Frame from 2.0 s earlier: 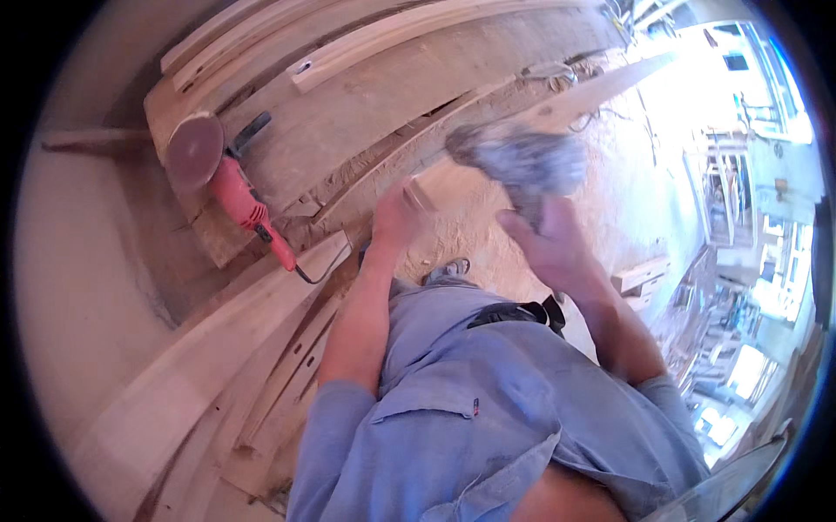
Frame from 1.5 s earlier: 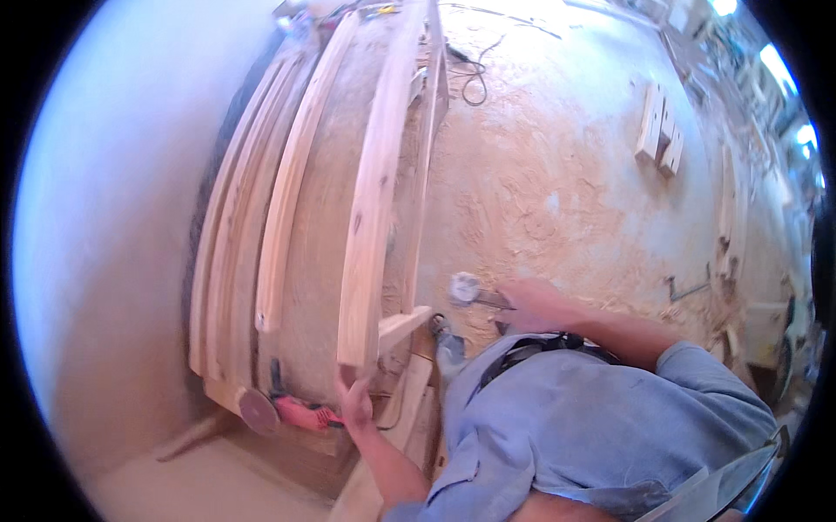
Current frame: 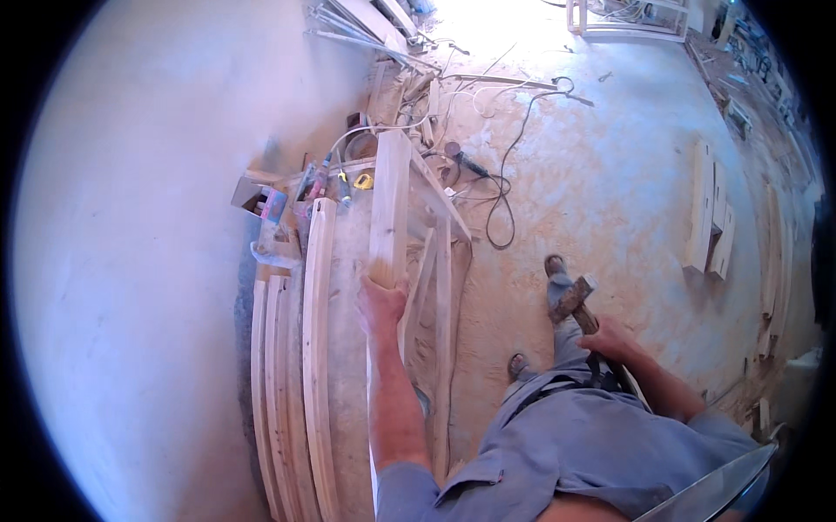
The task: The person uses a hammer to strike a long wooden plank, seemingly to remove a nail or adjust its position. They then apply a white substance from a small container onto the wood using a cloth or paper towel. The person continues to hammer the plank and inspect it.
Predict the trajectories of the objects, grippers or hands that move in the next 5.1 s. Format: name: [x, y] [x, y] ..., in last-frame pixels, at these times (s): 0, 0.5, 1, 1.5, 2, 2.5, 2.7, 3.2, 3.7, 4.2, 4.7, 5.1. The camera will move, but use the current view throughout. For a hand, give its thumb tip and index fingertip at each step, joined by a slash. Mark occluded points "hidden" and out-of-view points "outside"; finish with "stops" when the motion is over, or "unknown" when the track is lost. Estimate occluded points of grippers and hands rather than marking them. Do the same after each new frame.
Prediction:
heavy metal hammer with wooden handle: [584, 317] [384, 89] [373, 90] [443, 112] [461, 102] [443, 124] [418, 88] [421, 125] [421, 84] [304, 288] outside outside
wooden frame of long planks: [384, 313] [394, 272] [403, 278] [400, 268] [407, 257] [411, 262] [406, 265] [410, 300] [396, 447] [391, 492] outside [389, 516]
left hand: [406, 280]/[370, 283] [418, 248]/[384, 261] [424, 253]/[394, 262] [422, 253]/[389, 263] [429, 255]/[400, 261] [432, 260]/[400, 268] [428, 258]/[397, 266] [429, 237]/[393, 240] [386, 420]/[374, 432] [373, 487]/[378, 490] [373, 519]/[380, 519] [378, 513]/[377, 512]
right hand: [579, 343]/[588, 339] [416, 117]/[416, 107] [411, 110]/[399, 105] [466, 143]/[461, 142] [473, 131]/[473, 129] [463, 148]/[461, 148] [441, 117]/[435, 106] [444, 109]/[424, 110] [437, 88]/[423, 83] [328, 296]/[317, 290] outside outside

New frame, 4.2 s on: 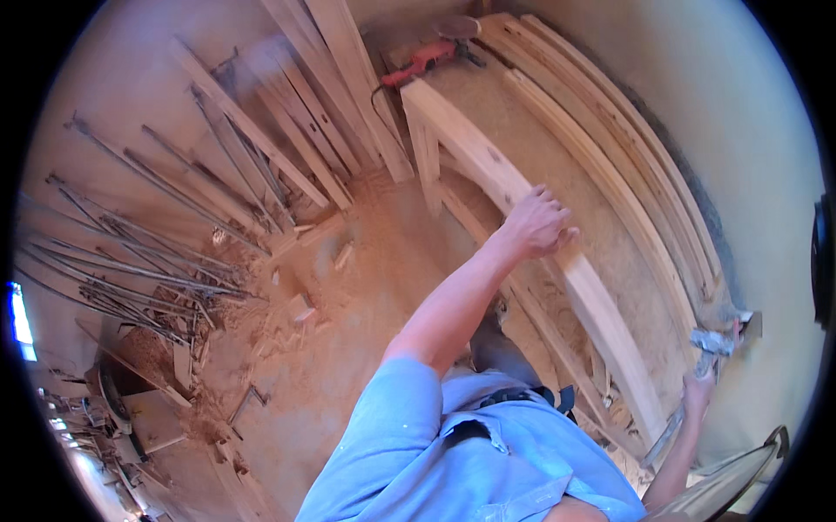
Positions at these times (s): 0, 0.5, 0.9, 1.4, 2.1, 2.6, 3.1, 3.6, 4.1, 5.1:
heavy metal hammer with wooden handle: [705, 363] [615, 112] [478, 95] [548, 171] stops
wooden frame of long planks: [546, 235] [503, 179] [508, 182] [494, 200] [498, 205] [518, 193] [516, 182] [591, 294] [650, 355] [656, 323]
left hand: [573, 234]/[557, 224] [535, 181]/[525, 183] [540, 198]/[535, 190] [526, 219]/[528, 212] [520, 222]/[524, 207] [532, 212]/[533, 198] [540, 185]/[548, 175] [533, 176]/[522, 176] [646, 321]/[633, 299] [669, 310]/[646, 291]
right hand: [689, 374]/[695, 365] [599, 120]/[605, 109] [484, 98]/[484, 82] [537, 179]/[545, 177] [410, 88]/[409, 112] [397, 117]/[398, 114] [457, 138]/[440, 111] [685, 393]/[697, 388] [601, 517]/[602, 510] [685, 430]/[677, 445]

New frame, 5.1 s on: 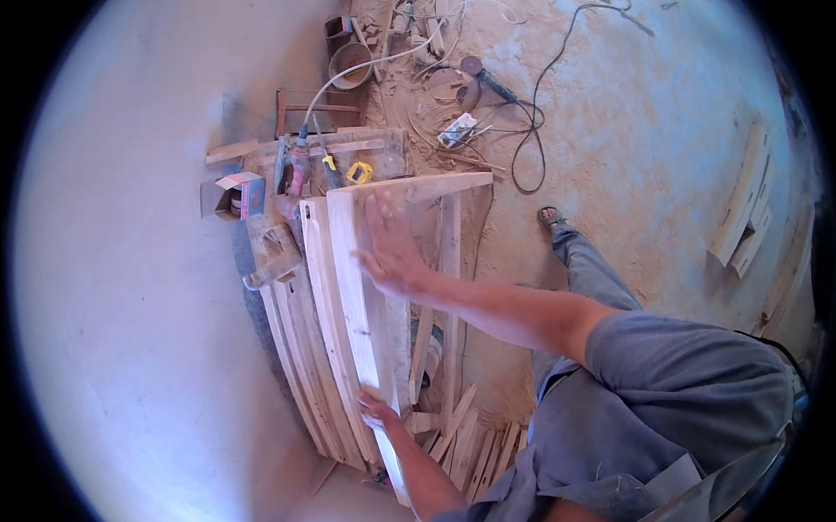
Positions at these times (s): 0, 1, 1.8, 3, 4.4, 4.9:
wooden frame of long planks: [362, 333] [495, 329] [540, 348] [645, 365] [565, 316] [564, 360]
left hand: [356, 394]/[369, 393] [444, 414]/[450, 413] [517, 411]/[500, 408] [529, 402]/[530, 396] [538, 381]/[531, 376] [534, 409]/[535, 402]
right hand: [359, 254]/[375, 198] [389, 155]/[374, 127] [559, 168]/[553, 165] [679, 297]/[664, 291] [569, 243]/[568, 235] [594, 244]/[588, 233]

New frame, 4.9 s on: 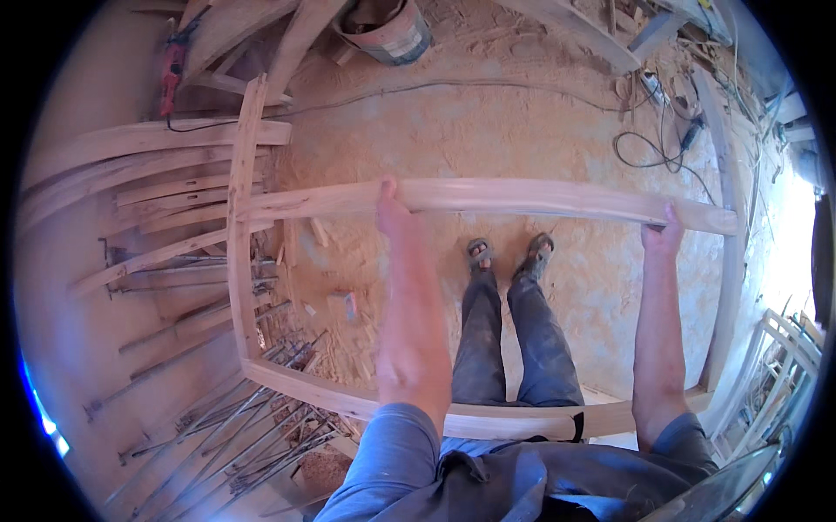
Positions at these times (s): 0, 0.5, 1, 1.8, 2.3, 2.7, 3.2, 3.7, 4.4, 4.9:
wooden frame of long planks: [503, 198] [608, 208] [560, 293] [497, 260] [493, 198] [496, 145] [499, 107] [487, 99] [498, 48] [455, 56]
left hand: [387, 178]/[389, 181] [284, 226]/[295, 210] [364, 293]/[372, 275] [335, 329]/[345, 312] [354, 233]/[354, 229] [366, 151]/[363, 147] [377, 91]/[379, 93] [370, 91]/[375, 90] [395, 39]/[391, 40] [456, 165]/[441, 152]
right hand: [670, 205]/[670, 198] [783, 257]/[769, 232] [694, 304]/[694, 302] [627, 212]/[630, 222] [606, 138]/[610, 143] [600, 112]/[601, 117] [609, 96]/[610, 101] [603, 76]/[604, 81] [615, 46]/[610, 48] [609, 87]/[609, 85]

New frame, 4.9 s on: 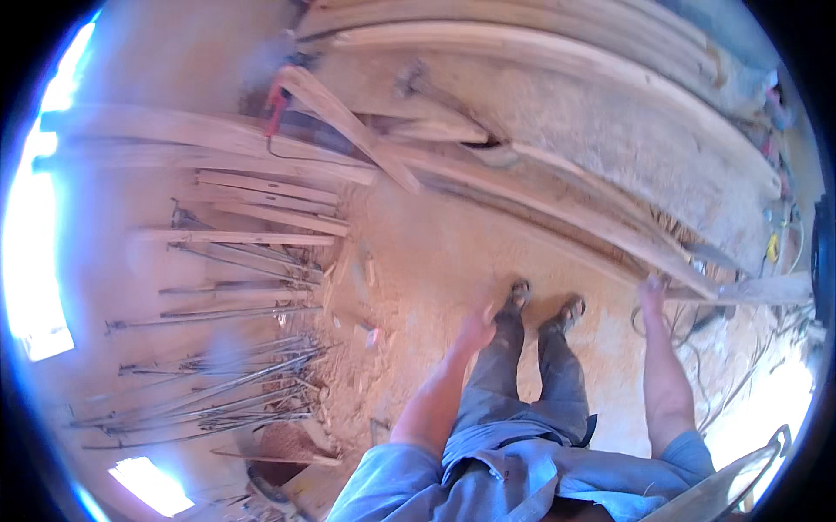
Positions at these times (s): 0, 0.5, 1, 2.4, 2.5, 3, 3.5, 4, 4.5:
wooden frame of long planks: [536, 209] [587, 223] stops
cut plastic bottle glue container: [737, 91] [737, 91] [737, 91] [737, 91] [739, 93] [763, 111] hidden hidden [805, 342]
white glue-covered brush: hidden hidden hidden hidden hidden hidden [788, 344] [776, 384] [802, 349]
left hand: [491, 320]/[487, 300] [414, 356]/[416, 352] [420, 290]/[419, 286] [708, 81]/[684, 37] [725, 78]/[703, 34] [744, 83]/[739, 72] unknown
right hand: [643, 284]/[644, 281] [608, 383]/[611, 375] [536, 450]/[544, 441] [582, 469]/[587, 462] [575, 473]/[578, 467] [614, 447]/[617, 444] [776, 350]/[799, 336] [775, 385]/[782, 378] unknown

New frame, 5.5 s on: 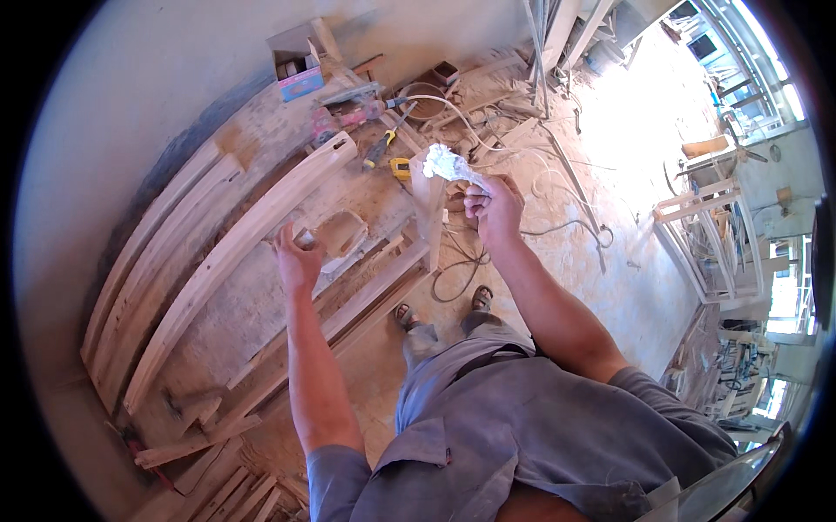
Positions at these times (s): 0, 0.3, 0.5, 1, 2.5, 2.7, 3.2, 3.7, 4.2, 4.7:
wooden frame of long planks: [353, 311] [353, 311] [353, 311] [353, 311] [364, 300] [373, 294] [359, 294] [352, 284] [354, 289] [358, 299]
white glue-covered brush: [457, 170] [454, 122] [465, 111] [464, 103] [443, 160] [440, 152] [432, 133] [404, 155] [446, 147] [441, 168]
left hand: [317, 240]/[291, 223] [329, 251]/[292, 226] [423, 240]/[404, 228] [476, 161]/[469, 162] [489, 254]/[472, 246] [493, 238]/[478, 229] [449, 218]/[413, 217] [441, 199]/[412, 203] [443, 195]/[410, 198] [445, 216]/[418, 219]
right hand: [487, 176]/[485, 179] [494, 136]/[489, 138] [505, 118]/[497, 122] [500, 101]/[496, 106] [470, 177]/[467, 174] [449, 176]/[449, 173] [448, 121]/[436, 121] [414, 141]/[410, 141] [476, 147]/[471, 141] [484, 163]/[462, 162]

